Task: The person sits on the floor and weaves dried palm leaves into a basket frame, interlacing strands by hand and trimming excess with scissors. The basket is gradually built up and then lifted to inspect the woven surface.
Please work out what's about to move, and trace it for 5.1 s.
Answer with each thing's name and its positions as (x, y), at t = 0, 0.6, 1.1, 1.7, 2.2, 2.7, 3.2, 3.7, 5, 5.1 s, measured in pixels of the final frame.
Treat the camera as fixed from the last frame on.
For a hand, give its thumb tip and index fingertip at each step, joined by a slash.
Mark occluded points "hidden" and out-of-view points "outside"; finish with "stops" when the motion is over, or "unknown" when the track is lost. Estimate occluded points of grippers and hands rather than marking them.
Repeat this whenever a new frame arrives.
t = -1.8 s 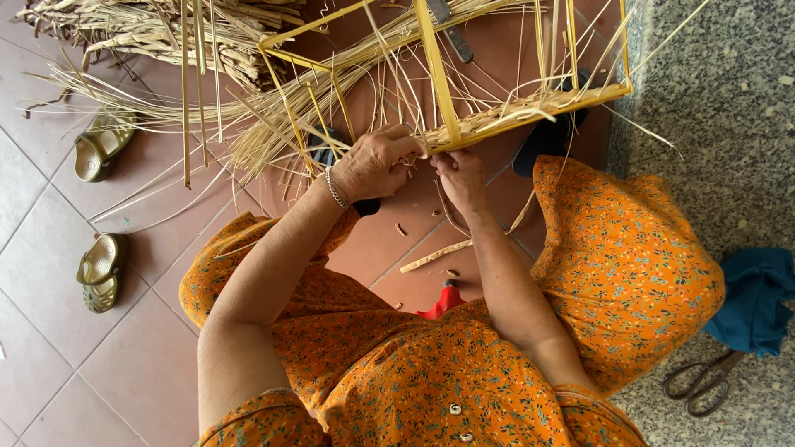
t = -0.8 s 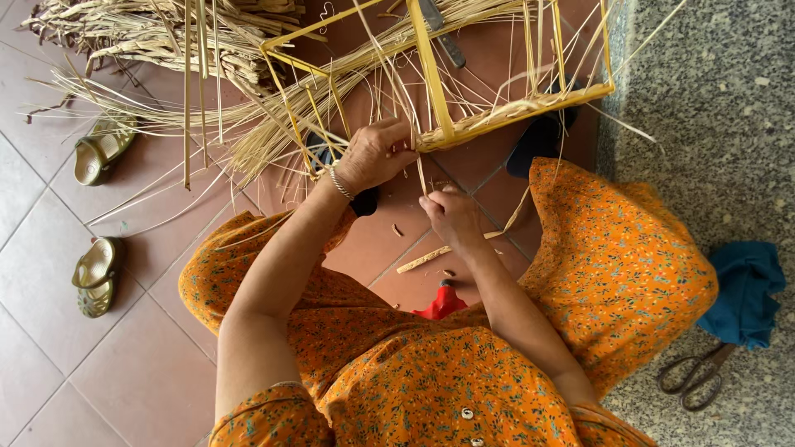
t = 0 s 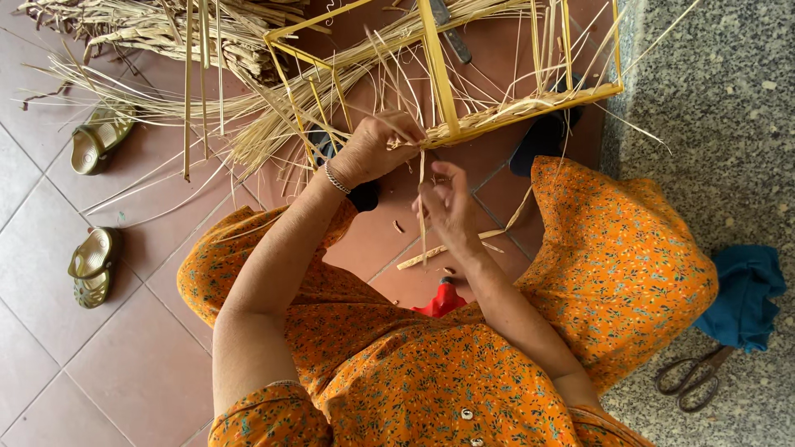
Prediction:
dried palm leaf strand: (422, 205) (429, 199) (441, 207) (435, 167) (423, 154) (421, 132) (421, 140) (423, 148) (447, 199) (462, 206)
left hand: (419, 147)/(419, 140) (419, 155)/(418, 146) (410, 148)/(417, 131) (418, 164)/(412, 126) (423, 137)/(425, 131) (431, 141)/(425, 130) (430, 148)/(424, 136) (411, 161)/(433, 115) (422, 154)/(425, 142) (421, 155)/(418, 143)
right hand: (422, 188)/(434, 166) (418, 169)/(417, 174) (441, 177)/(435, 166) (446, 180)/(455, 192) (457, 149)/(446, 156) (436, 153)/(451, 158) (430, 161)/(444, 156) (436, 159)/(442, 160) (437, 168)/(441, 170) (442, 176)/(444, 171)

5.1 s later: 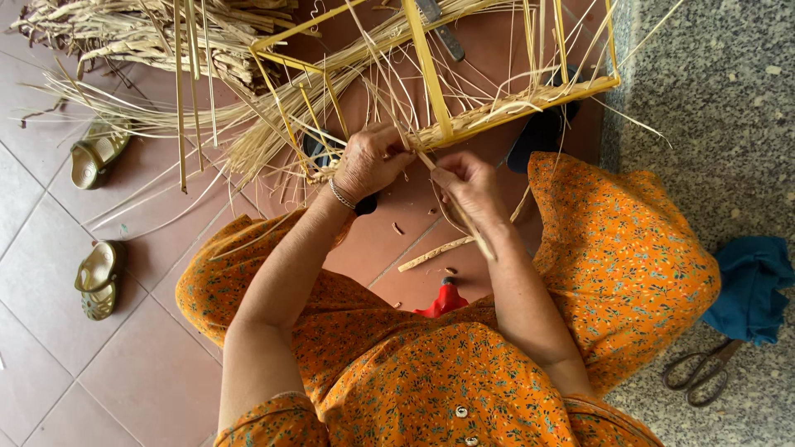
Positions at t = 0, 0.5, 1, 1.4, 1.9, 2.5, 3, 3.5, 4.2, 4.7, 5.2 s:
dried palm leaf strand: (456, 205) (413, 150) (411, 154) (412, 141) (414, 145) (400, 165) (425, 150) (435, 147) (410, 140) (431, 142) (427, 132)
left hand: (412, 156)/(408, 144) (414, 152)/(402, 128) (418, 136)/(417, 137) (428, 143)/(422, 131) (430, 147)/(425, 140) (417, 155)/(441, 129) (428, 159)/(435, 135) (422, 135)/(417, 138) (415, 119)/(422, 109) (437, 128)/(438, 126) (436, 141)/(433, 125)
right hand: (434, 176)/(437, 171) (430, 175)/(437, 184) (432, 156)/(433, 166) (437, 156)/(445, 161) (437, 154)/(450, 154) (461, 163)/(463, 165) (438, 167)/(450, 159) (456, 148)/(469, 152) (457, 143)/(452, 152) (459, 137)/(447, 143) (440, 152)/(448, 156)

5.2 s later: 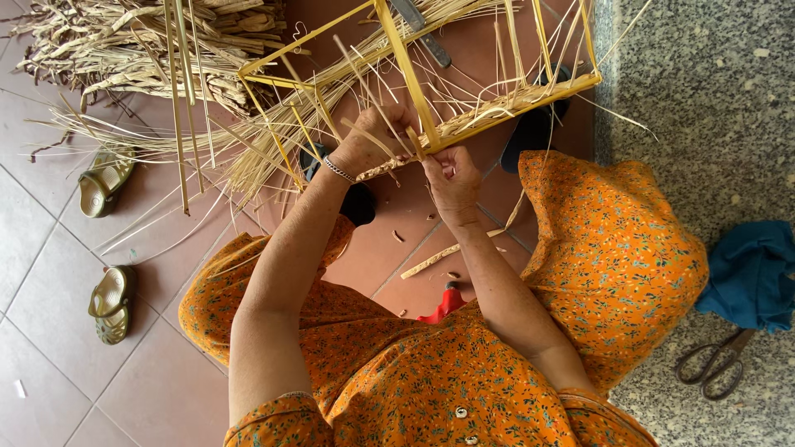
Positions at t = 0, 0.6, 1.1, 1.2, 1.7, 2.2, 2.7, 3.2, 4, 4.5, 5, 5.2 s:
dried palm leaf strand: (411, 140) (408, 141) (412, 143) (412, 144) (418, 167) (426, 165) (439, 137) (422, 138) (418, 138) (411, 144) stops
left hand: (420, 148)/(417, 133) (414, 139)/(403, 131) (417, 143)/(408, 145) (418, 141)/(410, 142) (409, 168)/(407, 131) (415, 157)/(408, 146) (390, 168)/(407, 128) (411, 142)/(418, 126) (422, 140)/(418, 137) (413, 143)/(416, 138) (417, 152)/(422, 143) (406, 151)/(420, 138)
right hand: (426, 158)/(435, 162) (422, 157)/(435, 155) (419, 159)/(425, 157) (421, 160)/(425, 159) (430, 185)/(430, 178) (432, 172)/(433, 169) (448, 154)/(444, 144) (426, 151)/(428, 165) (428, 155)/(442, 157) (424, 157)/(437, 153) (424, 157)/(432, 156) (424, 157)/(429, 161)

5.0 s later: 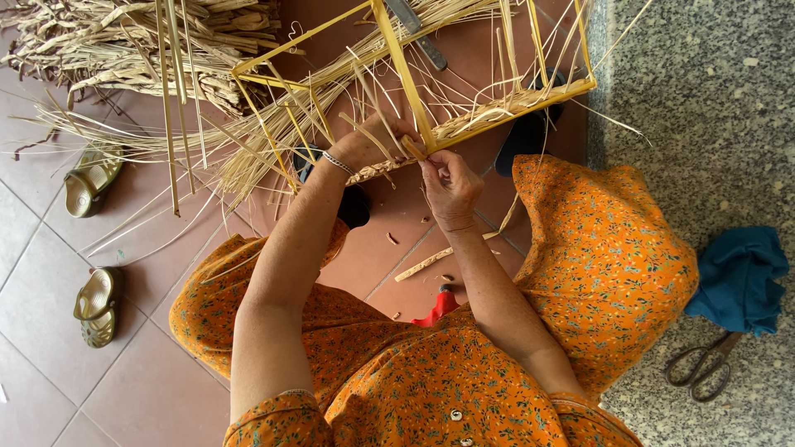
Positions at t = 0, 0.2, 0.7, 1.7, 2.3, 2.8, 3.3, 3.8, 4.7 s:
yellow wire basket frame with woven edge: (415, 81) (414, 81) (415, 82) (409, 82) (407, 73) (408, 71) (406, 69) (414, 69) (401, 64)
dried palm leaf strand: (410, 148) (411, 147) (427, 162) (427, 157) hidden hidden hidden hidden hidden
left hand: (416, 152)/(422, 143) (406, 151)/(419, 138) (403, 179)/(401, 147) (412, 160)/(403, 137) (390, 180)/(388, 172) (394, 174)/(398, 172) (395, 170)/(388, 156) (400, 158)/(399, 157) (384, 156)/(385, 142)
right hand: (424, 158)/(432, 156) (424, 157)/(429, 162) (437, 170)/(442, 166) (432, 157)/(442, 157) (406, 161)/(407, 155) (399, 162)/(405, 164) (401, 159)/(405, 156) (407, 160)/(410, 158) (406, 166)/(403, 166)

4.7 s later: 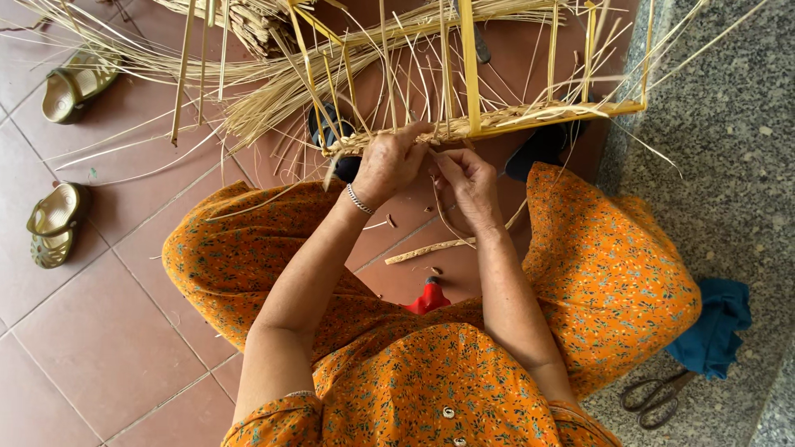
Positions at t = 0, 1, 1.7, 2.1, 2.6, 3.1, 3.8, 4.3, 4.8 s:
yellow wire basket frame with woven edge: (470, 56) (468, 89) (455, 111) (491, 108) (485, 100) (491, 101) (501, 97) (500, 84) (494, 82)
dark metal scissors: (658, 395) (658, 395) (678, 422) outside (582, 236) (514, 198) (511, 197) (485, 198) (434, 195)
left hand: (423, 143)/(428, 130) (418, 155)/(421, 156) (424, 192)/(417, 191) (442, 183)/(443, 182) (437, 183)/(443, 184) (439, 185)/(444, 185) (443, 193)/(442, 186) (400, 173)/(404, 171) (390, 185)/(394, 182)
right hand: (442, 159)/(437, 159) (519, 270)/(523, 265) (654, 418)/(682, 426) outside (572, 244)/(554, 225) (497, 210)/(491, 197) (491, 213)/(491, 195) (461, 219)/(465, 188) (413, 214)/(420, 193)

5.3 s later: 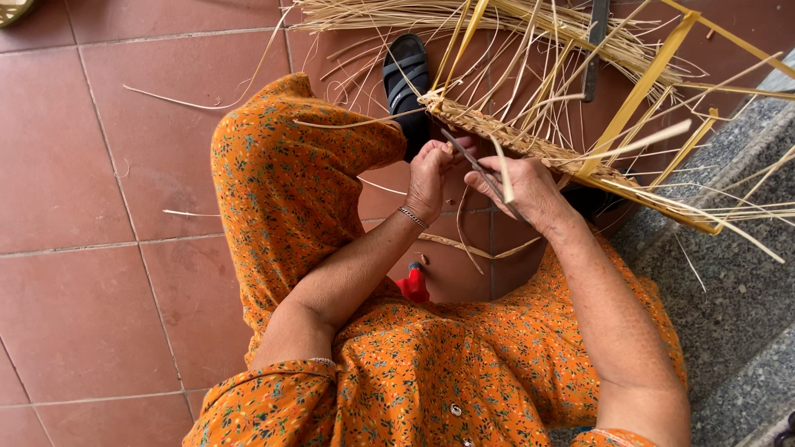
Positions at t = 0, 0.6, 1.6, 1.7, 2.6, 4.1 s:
yellow wire basket frame with woven edge: (609, 99) (599, 116) (632, 132) (632, 133) (609, 135) (595, 123)
dark metal scissors: (484, 175) (498, 231) (533, 259) stops
dried palm leaf strand: (548, 195) (548, 195) (544, 208) (569, 206) (577, 187) (558, 181)
left hand: (446, 152)/(451, 151) (456, 140)/(456, 139) (589, 170)/(600, 173) (588, 166)/(597, 168) (592, 176)/(607, 180) (563, 178)/(572, 180)
right hand: (465, 185)/(475, 172) (494, 240)/(512, 221) (533, 210)/(544, 210) (561, 225)/(563, 218) (563, 199)/(569, 201) (550, 186)/(552, 190)

